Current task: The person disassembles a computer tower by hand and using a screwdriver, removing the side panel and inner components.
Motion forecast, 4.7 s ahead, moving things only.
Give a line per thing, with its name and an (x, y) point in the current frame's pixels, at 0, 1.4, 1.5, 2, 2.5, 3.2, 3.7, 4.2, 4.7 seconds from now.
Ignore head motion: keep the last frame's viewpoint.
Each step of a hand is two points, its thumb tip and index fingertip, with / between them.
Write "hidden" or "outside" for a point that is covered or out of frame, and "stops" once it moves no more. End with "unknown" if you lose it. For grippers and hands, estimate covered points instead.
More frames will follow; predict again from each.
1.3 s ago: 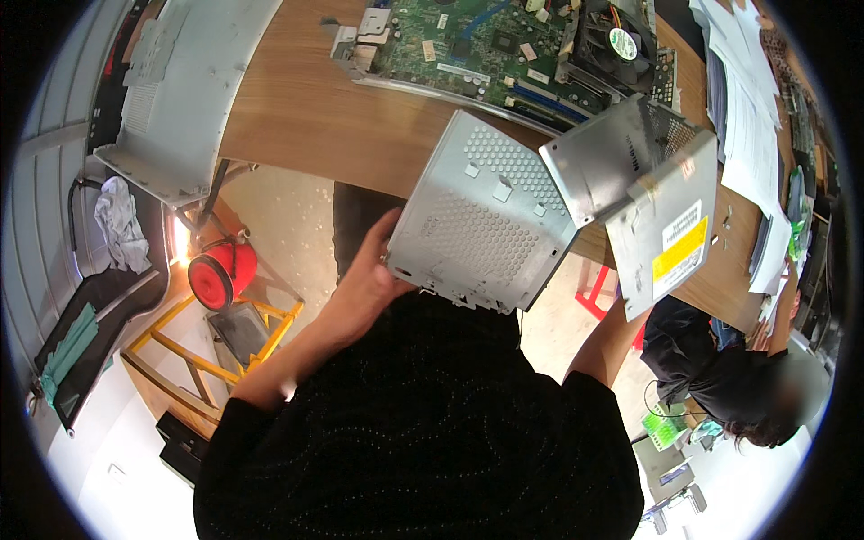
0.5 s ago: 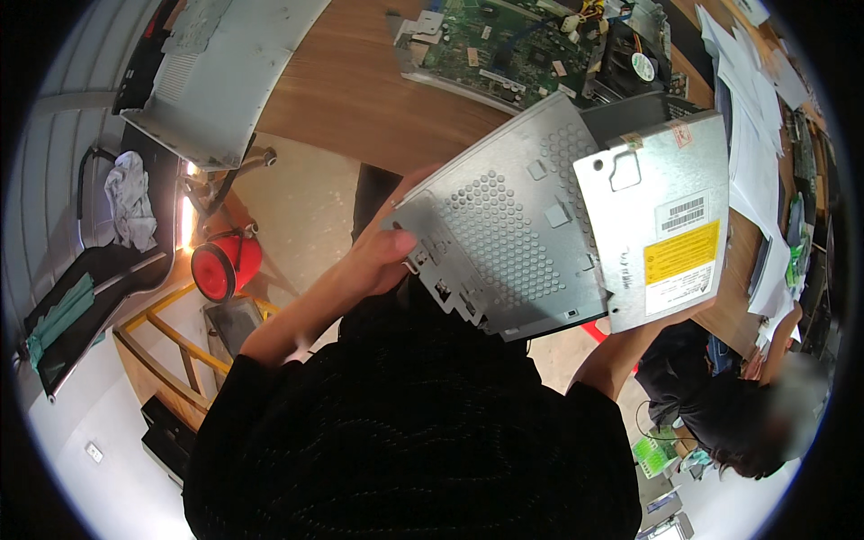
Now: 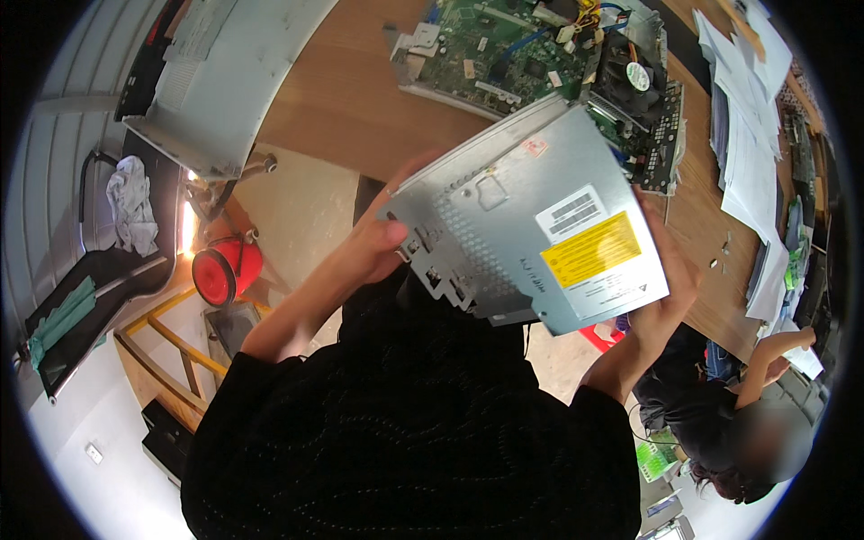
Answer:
optical drive in perforated metal cage: (456, 223) (483, 222) (480, 225) (507, 216) (522, 207) (400, 228) (413, 144) (477, 196) (528, 304)
metal bracket with yellow label: (570, 227) (722, 243) (739, 251) (696, 223) (705, 176) (710, 161) (541, 202) (548, 123) (585, 239)
left hand: (400, 231)/(448, 161) (374, 239)/(394, 149) (370, 237)/(392, 149) (426, 267)/(422, 153) (395, 246)/(422, 163) (353, 218)/(398, 216) (384, 223)/(418, 168) (415, 276)/(429, 203) (461, 288)/(482, 266)
right hand: (633, 246)/(651, 201) (701, 309)/(704, 246) (699, 295)/(711, 248) (670, 266)/(659, 225) (695, 264)/(674, 194) (720, 268)/(698, 189) (610, 274)/(611, 194) (565, 266)/(592, 188) (556, 264)/(572, 195)

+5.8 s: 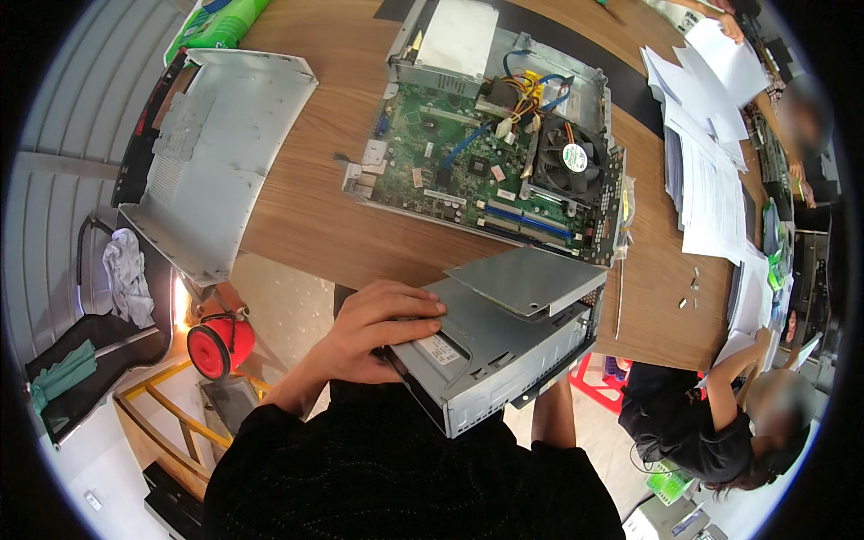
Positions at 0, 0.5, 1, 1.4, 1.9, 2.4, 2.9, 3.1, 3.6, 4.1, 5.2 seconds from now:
optical drive in perforated metal cage: (479, 351) (468, 297) (474, 285) (501, 291) (443, 276) (438, 270) (471, 282) (468, 294) (442, 315) (461, 302) (693, 230)
metal bracket with yellow label: (537, 283) (534, 254) (566, 285) (585, 279) (517, 280) (512, 276) (623, 281) (706, 287) (676, 284) (686, 298) (686, 298)
left hand: (424, 369)/(440, 326) (413, 355)/(408, 285) (446, 334)/(436, 270) (474, 366)/(469, 289) (440, 314)/(435, 264) (440, 308)/(437, 266) (418, 313)/(421, 267) (410, 311)/(426, 272) (384, 319)/(391, 266) (408, 293)/(417, 255) (462, 246)/(452, 235)
right hand: (497, 337)/(524, 284) (492, 348)/(527, 292) (540, 323)/(549, 295) (573, 325)/(577, 284) (525, 326)/(547, 270) (521, 323)/(545, 271) (642, 336)/(643, 292) (698, 348)/(704, 315) (692, 324)/(682, 311) (680, 380)/(671, 357) (725, 317)/(715, 280)

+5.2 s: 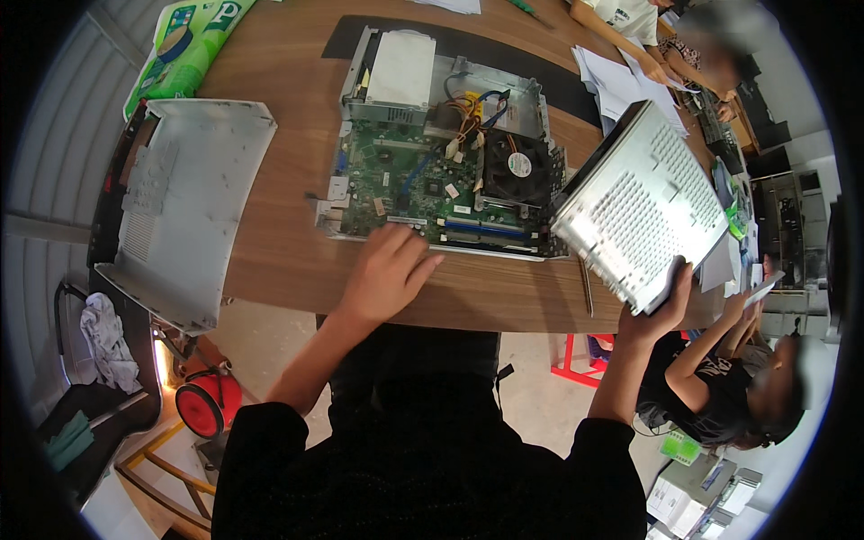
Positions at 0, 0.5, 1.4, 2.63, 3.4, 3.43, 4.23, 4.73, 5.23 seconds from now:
optical drive in perforated metal cage: (641, 205) (572, 154) (592, 111) (574, 105) (555, 99) (551, 98) (494, 99) (491, 101) (538, 92)
open computer chassis with motherboard: (443, 151) (418, 204) (432, 203) stops
bundle of coloured cables: (473, 116) (473, 116) (462, 173) (441, 167) (461, 166) stops
left hand: (433, 261)/(422, 252) (386, 313)/(383, 307) (450, 160)/(445, 142) (525, 223)/(522, 208) (453, 77)/(446, 54) (451, 76)/(444, 50) (441, 114)/(435, 77) (434, 114)/(434, 73) (491, 81)/(489, 35)
right hand: (688, 273)/(671, 244) (631, 180)/(614, 167) (636, 139)/(613, 124) (581, 150)/(617, 132) (579, 133)/(601, 111) (575, 130)/(595, 107) (534, 134)/(543, 101) (526, 143)/(538, 114) (558, 132)/(564, 112)

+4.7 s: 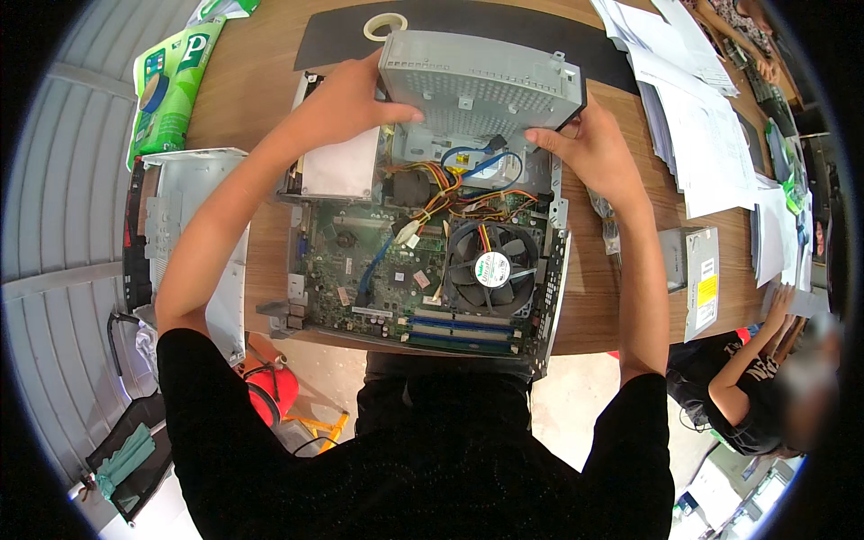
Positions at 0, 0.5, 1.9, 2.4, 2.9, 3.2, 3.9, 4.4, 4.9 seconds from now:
optical drive in perforated metal cage: (481, 86) (533, 67) (504, 53) (493, 45) (541, 50) (553, 3) outside (509, 17) (498, 40)
left hand: (413, 117)/(406, 64) (460, 69)/(449, 7) (409, 17)/(433, 25) outside/(424, 10) outside (510, 91)/(485, 40) outside outside (432, 48)/(434, 17)
right hand: (533, 134)/(545, 91) (570, 117)/(578, 85) (554, 53)/(559, 27) (549, 19)/outside (629, 22)/(630, 3) (641, 40)/(610, 8) (619, 24)/(566, 18) (571, 63)/(549, 45) (543, 89)/(542, 58)

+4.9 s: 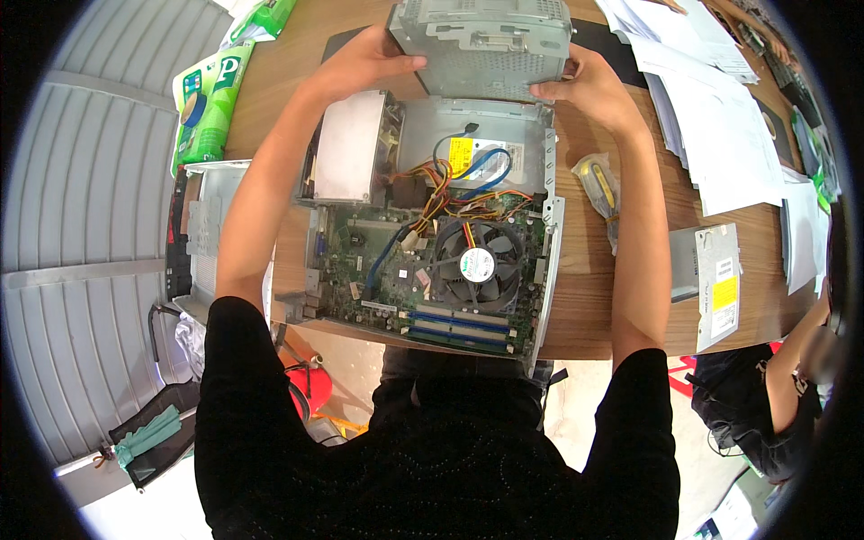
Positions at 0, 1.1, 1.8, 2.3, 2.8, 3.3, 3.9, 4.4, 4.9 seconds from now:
optical drive in perforated metal cage: (486, 47) (488, 55) (494, 47) (495, 40) (500, 23) (518, 51) (476, 60) (481, 65) (484, 62)
left hand: (423, 62)/(426, 33) (425, 51)/(418, 31) (433, 28)/outside (448, 22)/outside outside (425, 59)/(422, 35) (410, 93)/(414, 66) (419, 82)/(411, 63) (418, 68)/(417, 61)
right hand: (535, 90)/(533, 59) (535, 77)/(537, 50) (550, 80)/(546, 46) (574, 71)/(569, 34) (559, 38)/(550, 37) (607, 13)/(602, 1) (536, 30)/outside (544, 30)/outside (545, 25)/(543, 1)

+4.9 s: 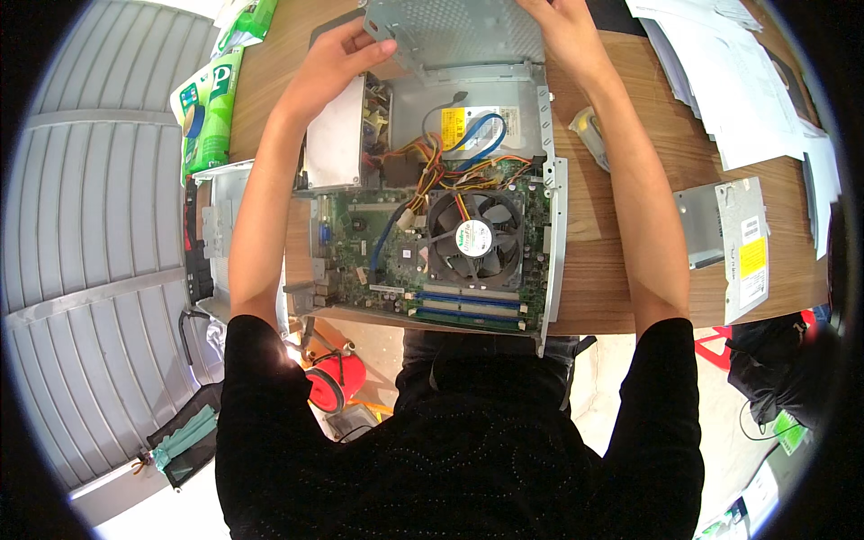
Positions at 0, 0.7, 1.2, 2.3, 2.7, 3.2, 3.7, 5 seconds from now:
optical drive in perforated metal cage: (459, 27) (430, 32) (426, 47) (457, 51) (457, 49) (438, 50) (475, 32) (472, 56)
left hand: (392, 45)/(394, 38) (358, 69)/(353, 41) (392, 72)/(372, 54) (413, 84)/(415, 41) (413, 81)/(406, 35) (373, 50)/(350, 12) (373, 44)/(361, 19) (391, 58)/(386, 40)
right hand: outside outside (350, 27)/outside (395, 24)/outside (394, 18)/outside outside outside (403, 5)/outside

